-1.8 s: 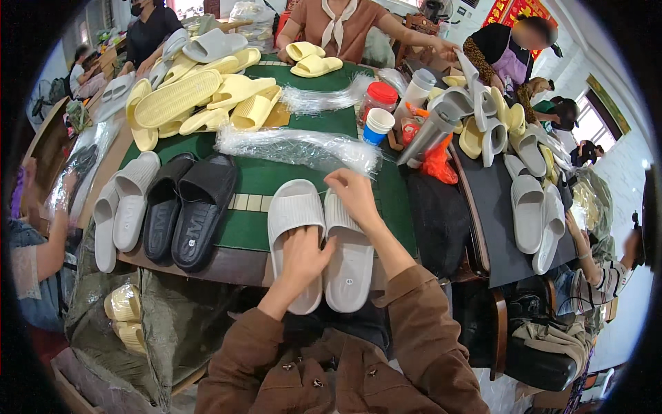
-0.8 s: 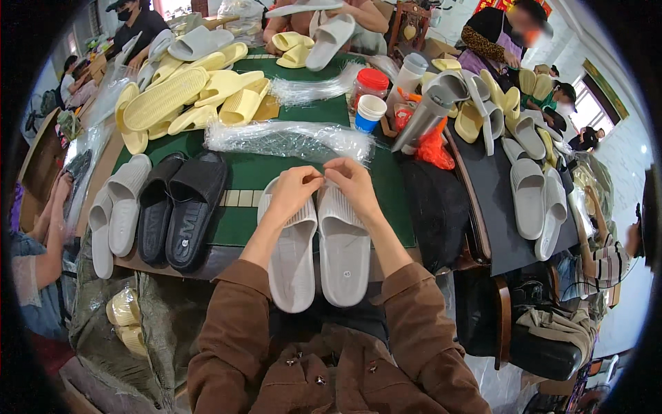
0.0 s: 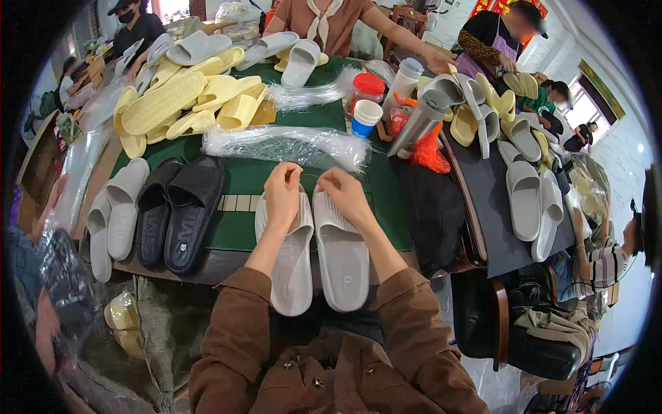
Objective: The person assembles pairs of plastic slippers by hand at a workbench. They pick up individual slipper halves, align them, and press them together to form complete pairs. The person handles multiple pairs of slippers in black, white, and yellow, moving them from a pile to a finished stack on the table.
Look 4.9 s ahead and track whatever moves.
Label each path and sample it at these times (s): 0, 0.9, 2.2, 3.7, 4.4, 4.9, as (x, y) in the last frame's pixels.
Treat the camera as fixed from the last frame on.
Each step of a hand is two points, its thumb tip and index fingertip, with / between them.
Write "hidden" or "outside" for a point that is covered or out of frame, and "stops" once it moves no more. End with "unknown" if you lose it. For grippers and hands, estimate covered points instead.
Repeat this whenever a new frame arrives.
pair of light gray slippers: (534, 207) (534, 207) (534, 207) (534, 207) (528, 202) (489, 208)
left hand: (297, 172)/(298, 172) (303, 175)/(303, 175) (293, 166)/(294, 163) (306, 181)/(308, 180) (303, 183)/(306, 181) (307, 174)/(309, 171)
right hand: (322, 181)/(321, 180) (314, 186)/(315, 184) (312, 193)/(312, 192) (497, 183)/(481, 179) (528, 199)/(538, 203) (506, 205)/(510, 206)

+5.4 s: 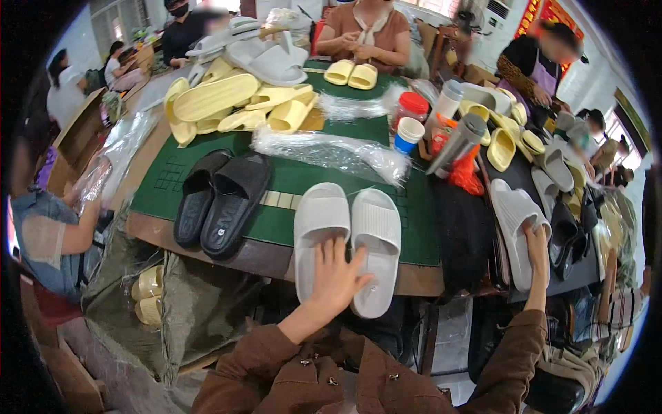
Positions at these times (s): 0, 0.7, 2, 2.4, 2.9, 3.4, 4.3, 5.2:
pair of light gray slippers: (349, 248) (211, 197) stops
pair of light gray slippers: (520, 232) (519, 233) (354, 239) stops
clear plastic tie: hidden hidden hidden hidden hidden (384, 174) (374, 172) (350, 239)
left hand: (365, 273)/(359, 244) (207, 205)/(211, 187) (370, 229)/(369, 197) (378, 234)/(379, 212) (381, 233)/(377, 213) (380, 231)/(377, 208) (358, 208)/(359, 198) (336, 261)/(338, 268)
right hand: (528, 226)/(530, 221) (528, 231)/(532, 233) (427, 231)/(415, 228) (517, 126)/(488, 115) (415, 184)/(409, 177) (398, 178)/(391, 176) (419, 171)/(411, 167) (382, 259)/(366, 268)

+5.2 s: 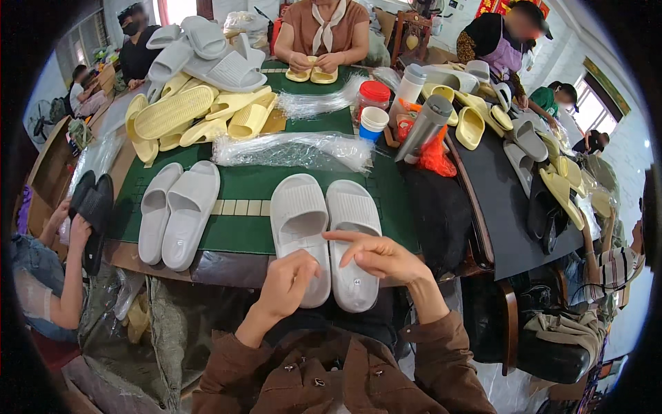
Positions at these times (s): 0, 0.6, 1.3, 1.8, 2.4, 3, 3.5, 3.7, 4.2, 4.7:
clear plastic tie: (322, 240) (327, 245) (317, 244) (305, 245) (330, 241) hidden hidden hidden hidden hidden
left hand: (311, 264)/(314, 270) (306, 261)/(321, 250) (290, 255)/(290, 245) (241, 246)/(242, 243) (293, 265)/(297, 254) (340, 254)/(311, 210) (338, 240)/(317, 213) (338, 236)/(318, 212) (341, 237)/(320, 220) (344, 241)/(323, 224)
right hand: (357, 256)/(342, 268) (319, 303)/(310, 303) (328, 302)/(325, 296) (362, 285)/(354, 277) (376, 261)/(370, 256) (340, 230)/(341, 211) (340, 222)/(340, 206) (342, 223)/(341, 215) (359, 206)/(355, 199) (323, 176)/(324, 180)

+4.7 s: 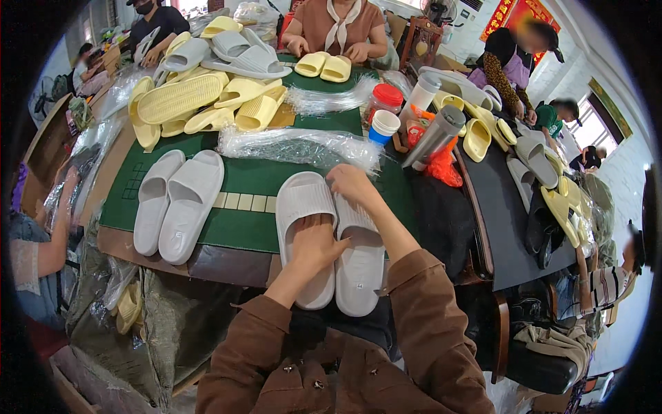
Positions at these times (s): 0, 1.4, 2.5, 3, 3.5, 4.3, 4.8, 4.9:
clear plastic tie: hidden (340, 178) (337, 174) (335, 175) (398, 206) hidden hidden hidden
left hand: (347, 243)/(326, 224) (337, 181)/(337, 179) (331, 179)/(330, 178) (325, 179)/(324, 179) (322, 173)/(324, 175) (325, 180)/(328, 179) stops
right hand: (329, 176)/(329, 180) (346, 175)/(346, 182) (339, 184)/(340, 172) (351, 170)/(345, 172) (476, 216)/(472, 214) (544, 229)/(551, 228) (542, 223)/(541, 224) (539, 222)/(538, 223)

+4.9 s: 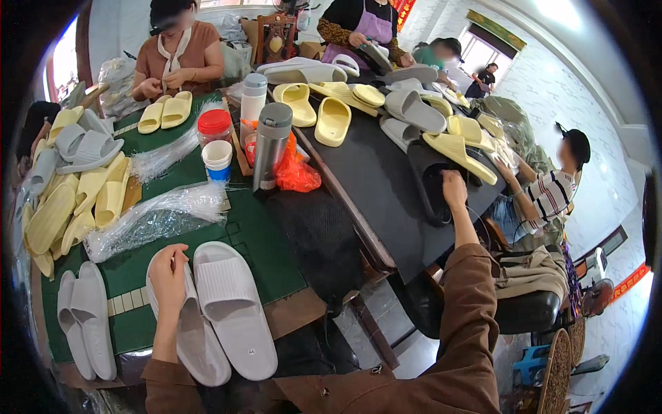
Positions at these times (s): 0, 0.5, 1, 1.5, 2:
pair of light gray slippers: (213, 312) (206, 316) (213, 304) (158, 314) (110, 320)
pair of black slippers: (437, 181) (387, 195) (400, 199) (384, 220) (224, 301)
left hand: (177, 252)/(182, 250) (188, 309)/(184, 292) (228, 314)/(224, 281) (166, 323)/(157, 305) (114, 331)/(106, 314)
right hand: (443, 172)/(442, 173) (416, 197)/(415, 197) (419, 200)/(412, 188) (390, 213)/(394, 207) (218, 287)/(229, 275)

